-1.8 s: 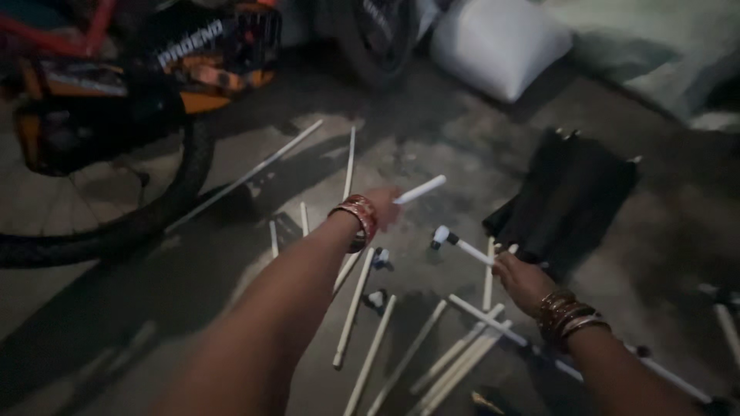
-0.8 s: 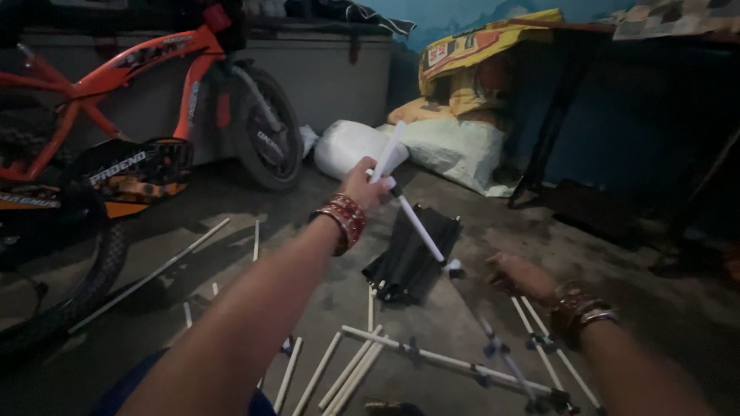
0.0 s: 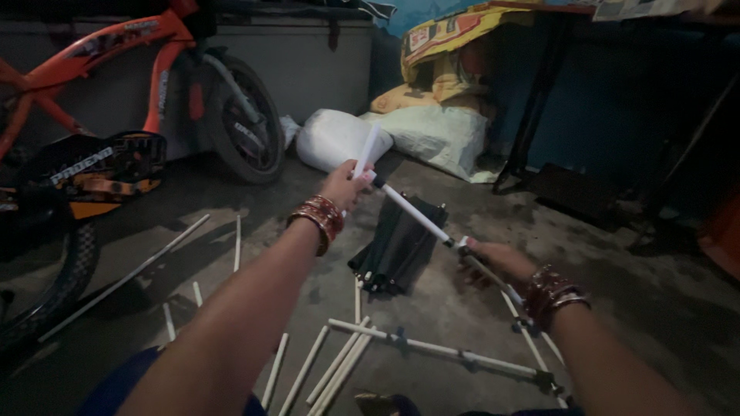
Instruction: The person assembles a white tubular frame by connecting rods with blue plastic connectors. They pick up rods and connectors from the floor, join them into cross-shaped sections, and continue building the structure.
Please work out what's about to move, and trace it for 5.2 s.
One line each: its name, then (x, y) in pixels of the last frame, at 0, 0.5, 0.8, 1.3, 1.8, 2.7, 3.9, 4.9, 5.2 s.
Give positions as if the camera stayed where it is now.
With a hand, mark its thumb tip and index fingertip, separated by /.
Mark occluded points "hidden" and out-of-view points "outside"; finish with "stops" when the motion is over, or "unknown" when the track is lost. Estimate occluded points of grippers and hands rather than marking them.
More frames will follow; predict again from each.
short white rod: (358, 171) (362, 182) (367, 183) (345, 186) (346, 184) (351, 180) (351, 186) (359, 188) (373, 186)
long white rod with connectors: (530, 314) (551, 275) (551, 277) (577, 288) (513, 284) (558, 298) (567, 296) (558, 290) (569, 302)
short white rod: (415, 213) (405, 214) (409, 217) (403, 230) (416, 207) (416, 222) (413, 223) (409, 225) (435, 226)
dark blue and white plastic connector: (372, 178) (353, 195) (357, 198) (352, 209) (360, 209) (358, 207) (360, 201) (388, 203) (397, 204)
left hand: (366, 178)/(368, 172) (350, 192)/(353, 191) (359, 191)/(357, 196) (353, 196)/(348, 206) (358, 196)/(356, 201) (364, 191)/(357, 193) (361, 190)/(357, 190) (372, 184)/(365, 186) (403, 203)/(392, 195)
right hand: (470, 244)/(464, 260) (450, 254)/(460, 240) (450, 255)/(458, 235) (479, 246)/(486, 231) (461, 248)/(469, 225) (465, 259)/(468, 246) (455, 252)/(465, 251) (451, 254)/(456, 253) (461, 251)/(466, 252)

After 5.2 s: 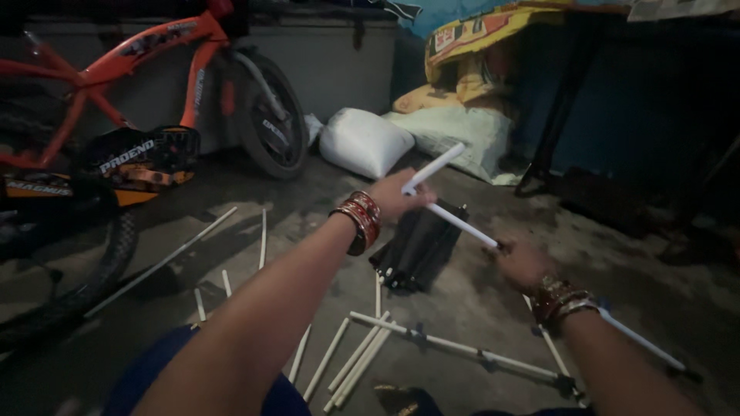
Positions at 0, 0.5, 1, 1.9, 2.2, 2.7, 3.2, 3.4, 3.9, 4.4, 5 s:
short white rod: (419, 178) (385, 169) (379, 183) (397, 174) (383, 165) (394, 183) (370, 309) (359, 365) stops
long white rod with connectors: (594, 309) (615, 305) (598, 300) (597, 305) (599, 303) (598, 306) (595, 304) (594, 309) (597, 311) stops
short white rod: (461, 225) (464, 216) (457, 219) (456, 217) (457, 218) (456, 220) (452, 217) (454, 214) (461, 206) (456, 214) (456, 219)
dark blue and white plastic connector: (425, 201) (410, 198) (398, 195) (413, 193) (400, 185) (409, 189) (403, 180) (403, 177) (414, 184) (409, 183) (381, 184)
left hand: (431, 201)/(421, 193) (401, 172)/(383, 181) (391, 188)/(391, 190) (406, 183)/(409, 177) (393, 180)/(394, 181) (409, 186)/(413, 182) (408, 179)/(406, 172) (409, 180)/(402, 173) (413, 183)/(413, 169) (410, 180)/(413, 179) (381, 182)/(380, 183)
right hand: (486, 251)/(490, 253) (504, 246)/(503, 246) (496, 247)/(495, 247) (489, 243)/(489, 243) (493, 247)/(493, 246) (491, 247)/(494, 247) (485, 244)/(488, 245) (489, 243)/(489, 240) (493, 238)/(493, 238) (491, 241)/(492, 245) (489, 246)/(491, 245)

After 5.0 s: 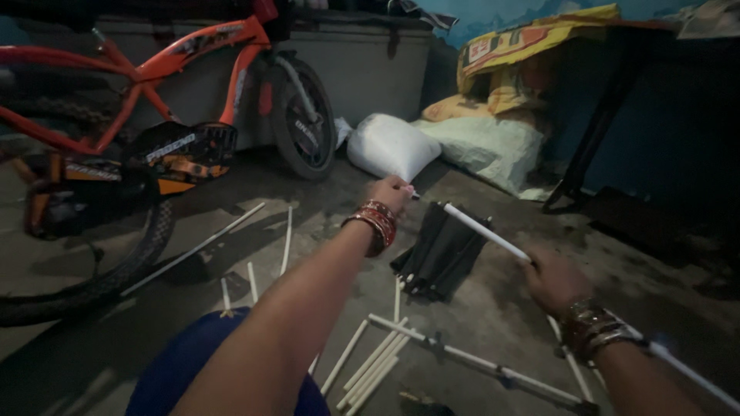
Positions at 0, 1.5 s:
long white rod with connectors: (643, 342) (558, 335)
short white rod: (487, 232) (423, 295)
dark blue and white plastic connector: (410, 191) (321, 290)
left hand: (410, 189)/(409, 190) (330, 306)/(332, 304)
right hand: (521, 262)/(523, 261) (454, 311)/(460, 308)

